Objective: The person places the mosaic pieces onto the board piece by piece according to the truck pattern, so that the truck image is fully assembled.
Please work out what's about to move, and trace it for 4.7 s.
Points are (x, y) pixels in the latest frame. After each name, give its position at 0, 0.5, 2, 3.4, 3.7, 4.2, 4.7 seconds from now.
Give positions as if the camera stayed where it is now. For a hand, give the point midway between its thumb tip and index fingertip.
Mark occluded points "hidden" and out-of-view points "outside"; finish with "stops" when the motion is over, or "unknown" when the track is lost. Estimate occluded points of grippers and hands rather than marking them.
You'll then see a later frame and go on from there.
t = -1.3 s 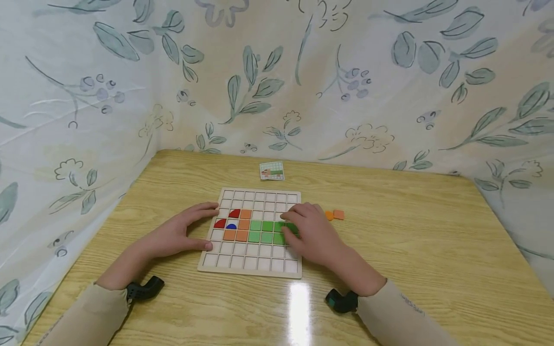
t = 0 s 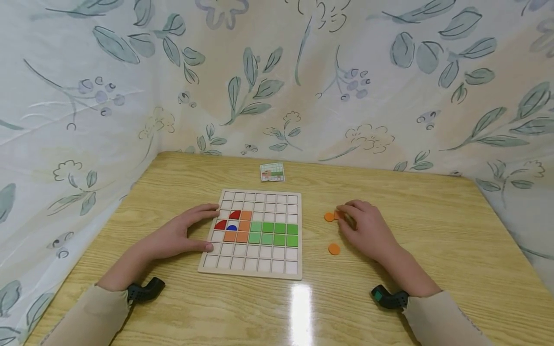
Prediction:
orange square tile: (339, 215) (339, 216) (294, 219) (227, 234) (219, 234) stops
right hand: (340, 216) (340, 217) (294, 219) (226, 236) (218, 236) stops

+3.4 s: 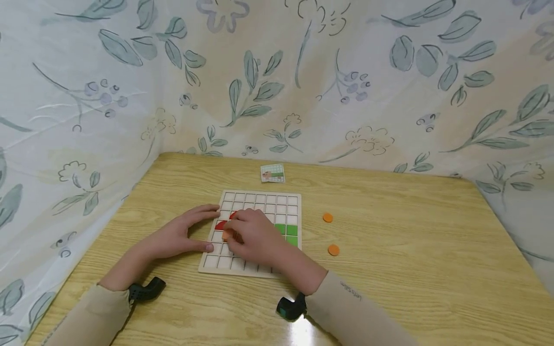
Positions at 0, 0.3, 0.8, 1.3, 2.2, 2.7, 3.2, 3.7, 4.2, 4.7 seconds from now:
right hand: (226, 236) (219, 237) (217, 238) (216, 239) (221, 236) (240, 232) (271, 225) (303, 219) (327, 220) (330, 220)

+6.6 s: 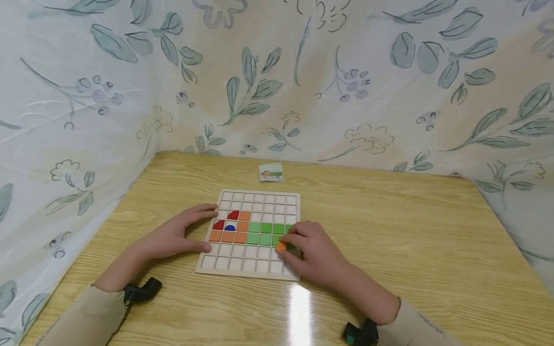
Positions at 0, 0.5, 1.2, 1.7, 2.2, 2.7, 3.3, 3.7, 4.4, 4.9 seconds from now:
orange round tile: (333, 250) (333, 250) (333, 250) (333, 250) (333, 250) (333, 250) (333, 250) (333, 250) (323, 243) (296, 238)
right hand: (281, 251) (276, 255) (277, 256) (280, 255) (302, 252) (324, 251) (331, 252) (332, 251) (321, 245) (296, 241)

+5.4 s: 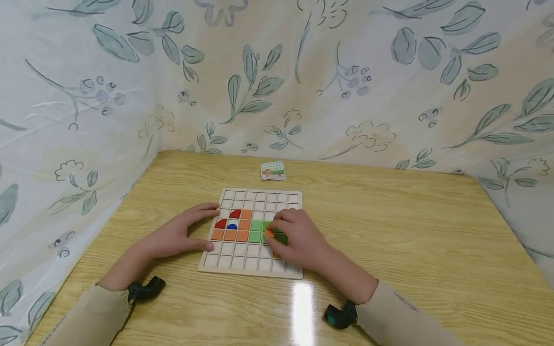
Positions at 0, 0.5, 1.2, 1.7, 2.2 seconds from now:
orange round tile: (269, 235) (242, 240) (227, 246) stops
right hand: (268, 237) (239, 243) (224, 249) stops

